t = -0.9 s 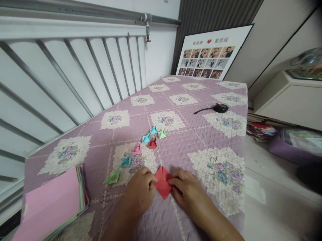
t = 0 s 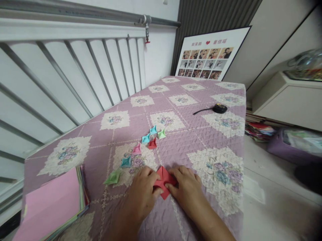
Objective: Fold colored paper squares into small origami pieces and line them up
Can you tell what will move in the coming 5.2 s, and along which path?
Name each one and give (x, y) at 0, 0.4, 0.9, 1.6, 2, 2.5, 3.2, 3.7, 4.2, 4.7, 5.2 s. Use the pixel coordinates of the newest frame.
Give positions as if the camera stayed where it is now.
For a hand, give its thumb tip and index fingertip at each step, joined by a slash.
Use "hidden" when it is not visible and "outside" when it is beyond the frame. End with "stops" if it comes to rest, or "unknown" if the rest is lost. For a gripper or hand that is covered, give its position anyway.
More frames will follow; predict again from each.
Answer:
left hand: (159, 188)/(161, 183) (158, 187)/(161, 186) (158, 187)/(163, 184) (155, 182)/(155, 176) (154, 183)/(154, 178) (155, 183)/(153, 176) (156, 184)/(156, 173) (153, 181)/(155, 184) (154, 178)/(158, 180) (150, 183)/(158, 183) (155, 183)/(156, 185)
right hand: (169, 182)/(168, 175) (172, 183)/(170, 184) (173, 187)/(169, 189) (169, 184)/(170, 175) (169, 183)/(168, 173) (169, 183)/(167, 171) (169, 183)/(166, 169) (169, 181)/(168, 181) (170, 178)/(168, 180) (167, 180)/(167, 184) (171, 185)/(172, 188)

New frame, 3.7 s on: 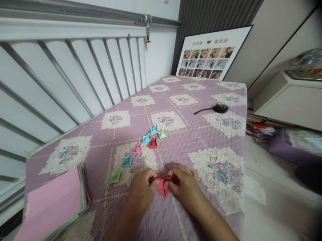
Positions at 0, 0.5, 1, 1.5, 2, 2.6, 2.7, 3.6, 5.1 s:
red origami paper: (163, 185) (168, 180) (164, 181) (165, 178) (164, 178) (162, 176) (162, 176) (166, 178) (160, 173)
left hand: (154, 180)/(156, 183) (155, 178)/(160, 179) (151, 183)/(159, 182) (156, 182)/(157, 185) (156, 177)/(154, 182) (156, 177)/(154, 181) (156, 177)/(154, 181) (156, 180)/(164, 179) (161, 179)/(162, 176)
right hand: (170, 181)/(169, 180) (171, 178)/(169, 180) (168, 180)/(168, 183) (172, 185)/(173, 187) (171, 178)/(175, 184) (166, 178)/(166, 181) (165, 178)/(167, 180) (168, 168)/(167, 170) (164, 174)/(164, 184)

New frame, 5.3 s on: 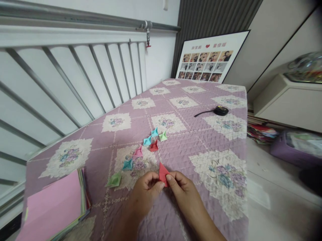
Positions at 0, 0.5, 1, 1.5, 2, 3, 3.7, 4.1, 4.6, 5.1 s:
red origami paper: (163, 174) (162, 173) (161, 171) (164, 180) (164, 182) (164, 185) (165, 185) (164, 180) (164, 179) (164, 184)
left hand: (162, 183)/(163, 183) (160, 183)/(158, 188) (158, 179)/(158, 185) (158, 180)/(156, 187) (157, 182)/(155, 190) (158, 181)/(156, 190) (162, 189)/(166, 175) (161, 186)/(160, 188) (163, 180)/(161, 171) (163, 183)/(162, 184)
right hand: (166, 174)/(166, 184) (165, 171)/(166, 182) (163, 170)/(163, 180) (168, 173)/(167, 180) (165, 175)/(168, 179) (162, 194)/(157, 194) (164, 191)/(167, 196) (167, 183)/(166, 191) (165, 180)/(168, 188) (165, 176)/(170, 185)

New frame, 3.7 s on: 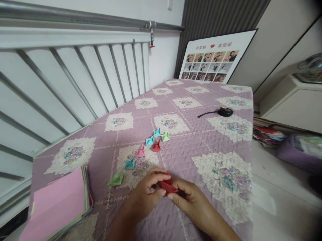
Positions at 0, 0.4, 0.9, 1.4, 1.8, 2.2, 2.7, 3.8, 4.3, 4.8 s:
left hand: (164, 190)/(168, 176) (164, 187)/(162, 188) (165, 181)/(163, 171) (165, 184)/(164, 185) (166, 189)/(169, 188) (168, 190)/(174, 187) (165, 187)/(167, 183) (159, 186)/(163, 188) (156, 187)/(162, 191) (158, 190)/(163, 192)
right hand: (167, 192)/(169, 197) (169, 184)/(168, 192) (168, 181)/(171, 189) (168, 177)/(172, 186) (170, 174)/(171, 172) (172, 172)/(173, 182) (169, 172)/(171, 182) (173, 186)/(172, 187) (174, 187)/(174, 194) (175, 193)/(172, 198)

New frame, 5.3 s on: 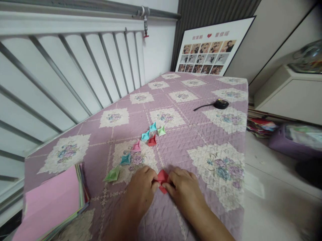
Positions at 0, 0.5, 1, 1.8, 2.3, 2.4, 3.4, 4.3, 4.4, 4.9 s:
left hand: (155, 183)/(157, 182) (153, 183)/(154, 181) (153, 183)/(154, 181) (154, 182)/(155, 183) (152, 175)/(158, 177) (153, 176)/(159, 178) (158, 182)/(156, 188) (155, 181)/(152, 185) (155, 182)/(153, 184) (152, 182)/(152, 184)
right hand: (167, 183)/(170, 185) (166, 180)/(168, 176) (165, 180)/(166, 174) (166, 183)/(165, 187) (165, 175)/(162, 176) (165, 175)/(162, 176) (168, 182)/(170, 188) (164, 179)/(170, 180) (163, 179)/(168, 174) (174, 183)/(172, 168)

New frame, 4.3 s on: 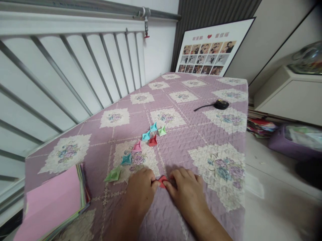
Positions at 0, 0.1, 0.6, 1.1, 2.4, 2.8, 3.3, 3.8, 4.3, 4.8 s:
red origami paper: (163, 181) (163, 180) (164, 182) (163, 183) (162, 174) (160, 175) (162, 180) (162, 181) (160, 180) (158, 179)
left hand: (156, 181)/(153, 185) (155, 182)/(153, 185) (152, 182)/(153, 184) (151, 182)/(153, 184) (158, 174)/(160, 175) (157, 172)/(156, 176) (157, 174)/(157, 180) (156, 176)/(155, 182) (155, 173)/(155, 178) (156, 170)/(157, 175)
right hand: (165, 179)/(171, 180) (164, 179)/(168, 174) (174, 183)/(173, 168) (164, 188)/(160, 182) (163, 175)/(163, 184) (162, 171)/(164, 181) (163, 171)/(163, 182) (162, 173)/(161, 181) (162, 177)/(163, 181) (159, 184)/(155, 186)

